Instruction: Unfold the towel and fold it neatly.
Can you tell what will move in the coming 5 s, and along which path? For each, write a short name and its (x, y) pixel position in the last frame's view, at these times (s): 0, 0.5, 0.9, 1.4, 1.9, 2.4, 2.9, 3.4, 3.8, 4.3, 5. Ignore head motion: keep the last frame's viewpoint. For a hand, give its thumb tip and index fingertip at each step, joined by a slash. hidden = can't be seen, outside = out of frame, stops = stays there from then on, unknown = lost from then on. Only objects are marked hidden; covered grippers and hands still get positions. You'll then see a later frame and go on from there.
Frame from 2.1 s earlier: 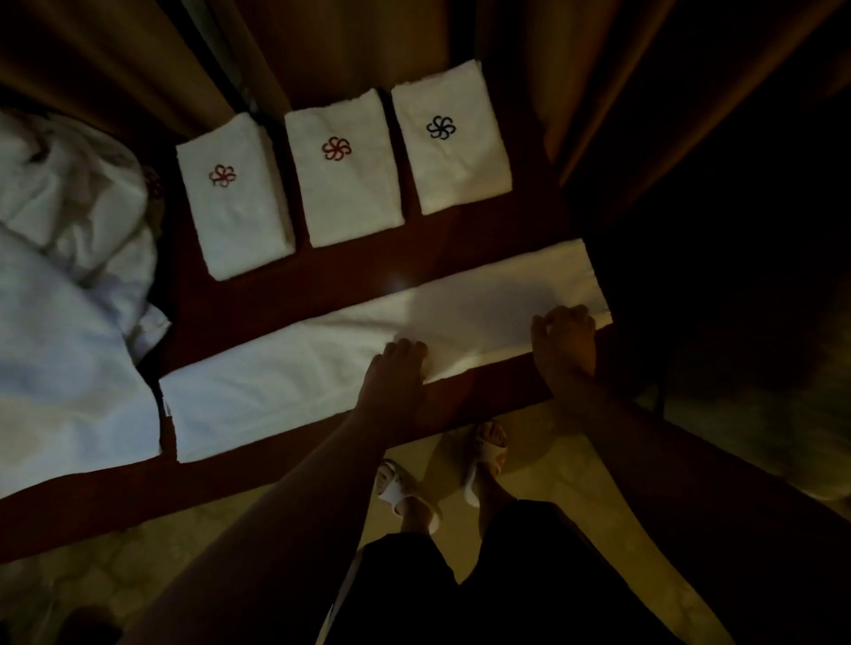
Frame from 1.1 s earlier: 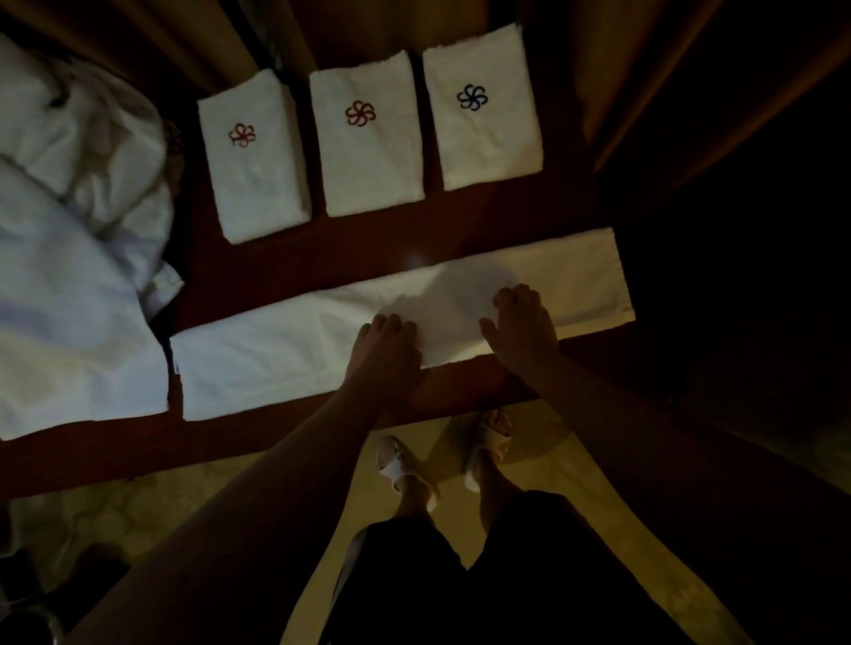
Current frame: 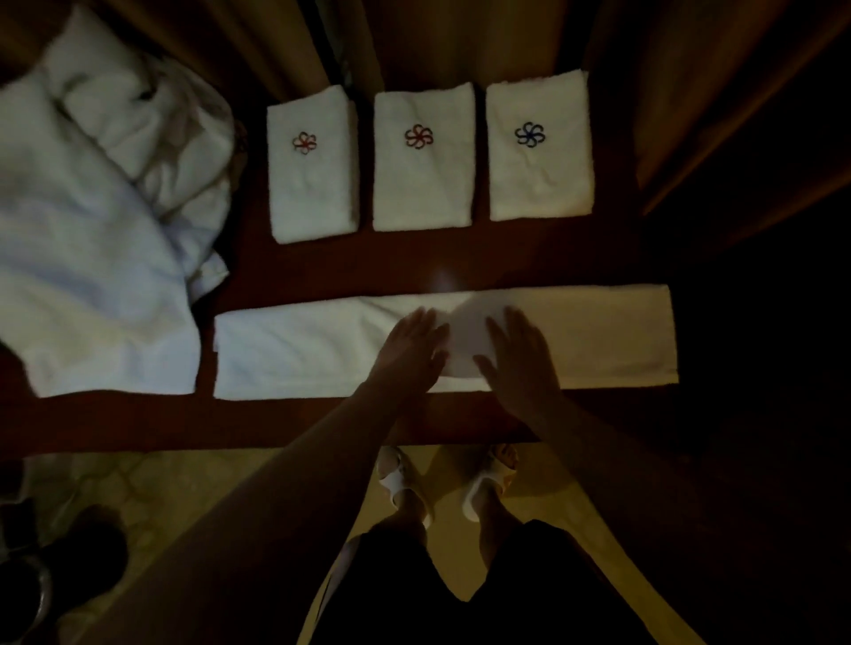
white towel with navy flower: (445, 340) (445, 340) (445, 340) (445, 340) (445, 340) (437, 342) (432, 343) (385, 350) (383, 351) (381, 350) (373, 347)
left hand: (442, 349)/(442, 320) (298, 374)/(279, 332) (284, 358)/(256, 333) (359, 376)/(366, 339) (502, 366)/(508, 333) (554, 359)/(540, 323) (587, 297)/(582, 312) (542, 310)/(542, 324) (503, 315)/(517, 322) (495, 290)/(510, 302) (448, 286)/(469, 299)
right hand: (479, 357)/(495, 325) (373, 380)/(381, 338) (340, 360)/(351, 328) (434, 369)/(444, 345) (612, 357)/(632, 357) (638, 332)/(667, 333) (599, 309)/(616, 297) (553, 305)/(569, 303) (535, 315)/(559, 318) (527, 287)/(543, 284) (477, 301)/(503, 306)

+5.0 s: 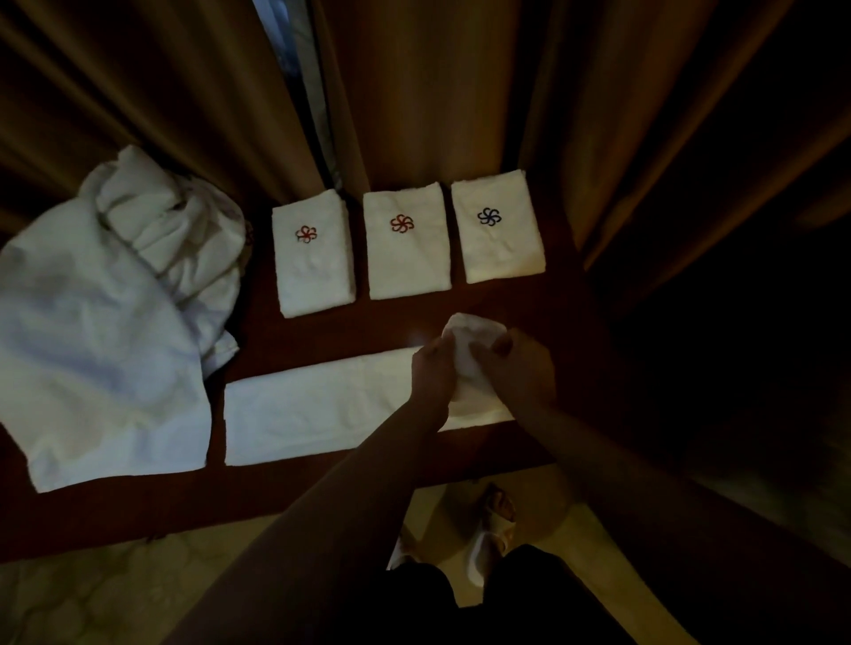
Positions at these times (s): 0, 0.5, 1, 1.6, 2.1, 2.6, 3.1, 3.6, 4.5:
white towel with navy flower: (386, 395) (377, 397) (361, 396) (358, 398) (358, 396) (351, 389) (283, 404) (269, 410) (242, 379)
left hand: (448, 333)/(465, 343) (434, 337)/(444, 346) (415, 351)/(420, 356) (376, 376)/(382, 378) (409, 401)/(393, 364) (412, 370)/(414, 363) (322, 360)/(327, 359) (230, 418)/(238, 424) (232, 365)/(263, 387)
right hand: (473, 342)/(494, 345) (471, 361)/(471, 356) (442, 380)/(444, 382) (458, 385)/(473, 359) (461, 378)/(500, 367) (435, 357)/(450, 348) (366, 354)/(348, 369) (339, 392)/(352, 380) (294, 360)/(305, 330)

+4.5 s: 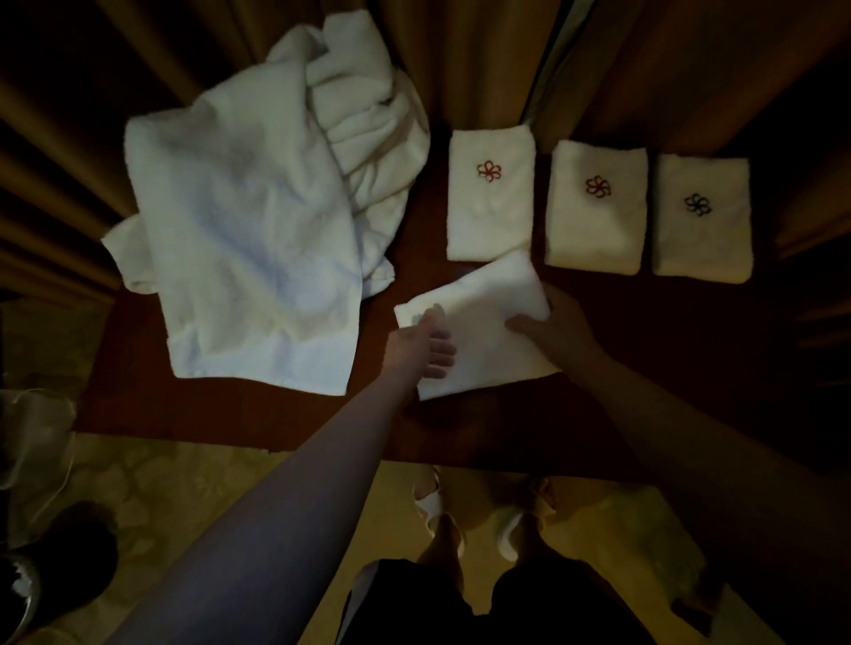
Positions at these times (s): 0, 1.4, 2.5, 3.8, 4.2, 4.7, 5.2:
white towel with navy flower: (479, 327) (707, 251) (704, 220) stops
white towel with dark flower: (250, 233) (250, 233) (250, 233) (250, 233) (250, 233) (264, 260) (269, 260)
left hand: (428, 303)/(449, 335) (688, 208)/(682, 196) (679, 214)/(656, 203) (255, 327)/(221, 277) (158, 300)/(133, 267) (138, 186)/(124, 180) (147, 174)/(147, 184)
right hand: (505, 317)/(516, 285) (774, 217)/(770, 206) (737, 207)/(739, 206) (341, 294)/(348, 258) (233, 246)/(244, 219) (153, 128)/(133, 116) (165, 135)/(157, 131)

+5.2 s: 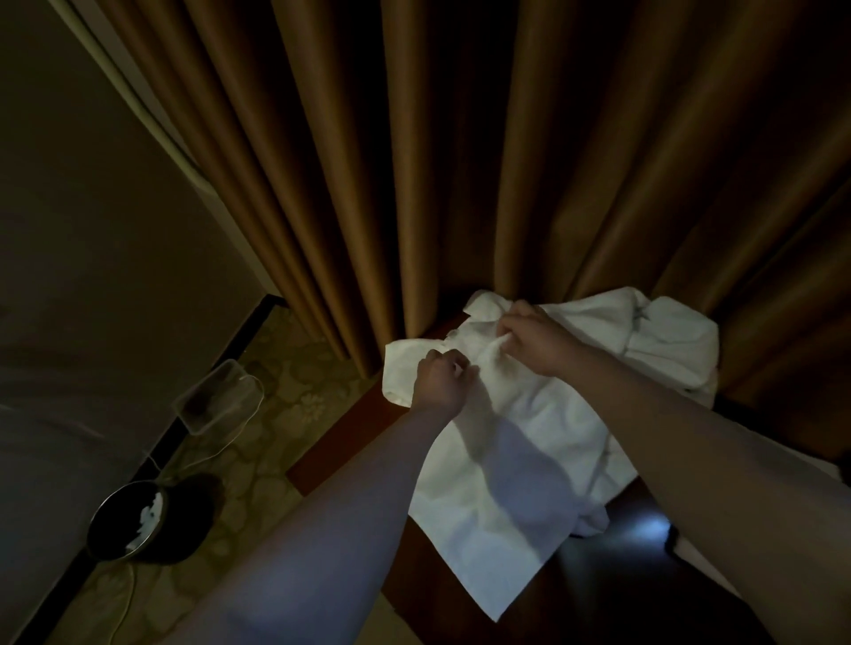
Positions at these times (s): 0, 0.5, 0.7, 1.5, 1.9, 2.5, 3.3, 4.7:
white towel with dark flower: (503, 446) (538, 392) (568, 375) outside outside outside outside outside
left hand: (476, 362)/(467, 363) (551, 266)/(539, 276) (598, 222)/(585, 238) outside outside outside outside outside
right hand: (505, 343)/(503, 339) (612, 264)/(612, 262) (705, 221)/(705, 224) outside outside outside outside unknown

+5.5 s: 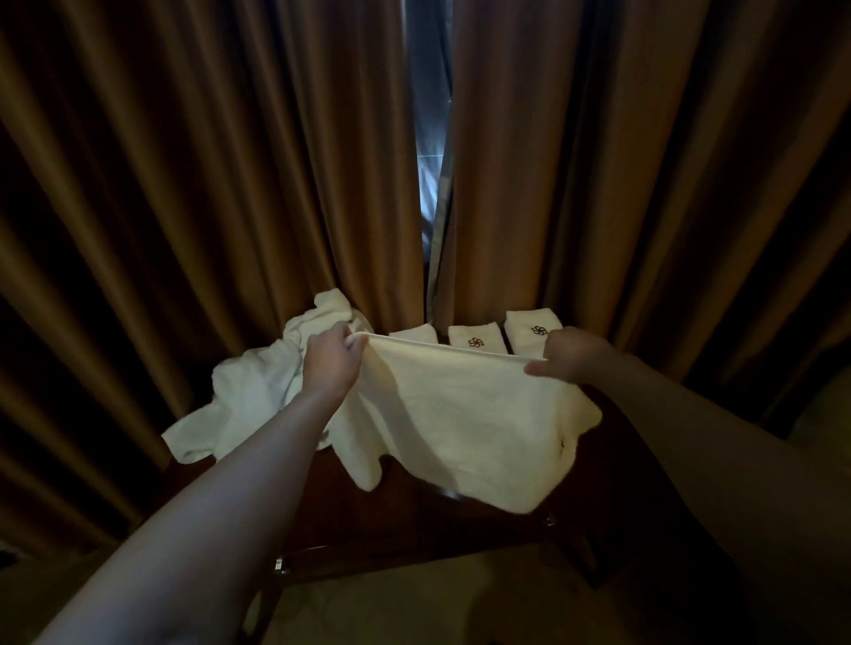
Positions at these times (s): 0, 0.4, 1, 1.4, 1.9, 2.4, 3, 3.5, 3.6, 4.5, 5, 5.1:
white towel with dark flower: (459, 412) (446, 401) (459, 405) (459, 333) (464, 403) (469, 435) (465, 431) (466, 430) (474, 434) (491, 448) (514, 449) (514, 449)
left hand: (361, 332)/(353, 345) (355, 327)/(349, 342) (374, 336)/(365, 345) (385, 284)/(376, 291) (416, 436)/(406, 442) (443, 483)/(419, 496) (527, 462)/(519, 443) (530, 460)/(521, 440) (529, 460)/(521, 442) (532, 442)/(519, 414) (537, 425)/(533, 410) (527, 428)/(522, 415)
right hand: (521, 360)/(549, 362) (536, 349)/(549, 347) (548, 324)/(555, 327) (548, 273)/(552, 282) (532, 434)/(535, 443) (539, 477)/(546, 485) (561, 448)/(572, 456) (577, 464)/(583, 468) (594, 459)/(603, 467) (592, 413)/(607, 415) (587, 398)/(601, 390) (560, 407)/(568, 397)

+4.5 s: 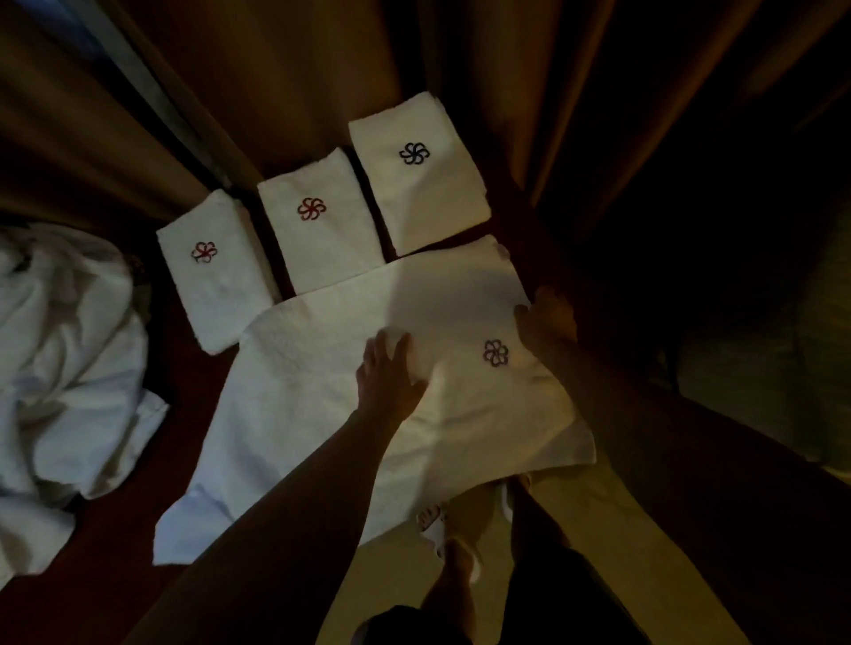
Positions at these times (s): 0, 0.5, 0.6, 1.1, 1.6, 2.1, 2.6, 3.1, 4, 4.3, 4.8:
white towel with dark flower: (372, 399) (406, 387) (406, 387) (406, 387) (389, 395) (398, 389) (368, 396) (378, 393) (378, 393) (378, 398) (380, 391)
left hand: (428, 378)/(404, 333) (429, 357)/(422, 327) (414, 369)/(406, 343) (265, 426)/(237, 405) (231, 425)/(237, 434) (241, 415)/(246, 419) (140, 420)/(127, 418) (175, 480)/(166, 438) (227, 546)/(210, 533) (252, 563)/(258, 538) (323, 569)/(313, 516)
right hand: (516, 303)/(540, 292) (506, 282)/(529, 257) (463, 313)/(476, 286) (316, 387)/(324, 355) (229, 383)/(271, 381) (260, 388)/(267, 394) (279, 390)/(294, 377) (295, 409)/(301, 373) (296, 517)/(305, 512) (422, 497)/(422, 477) (432, 512)/(423, 457)

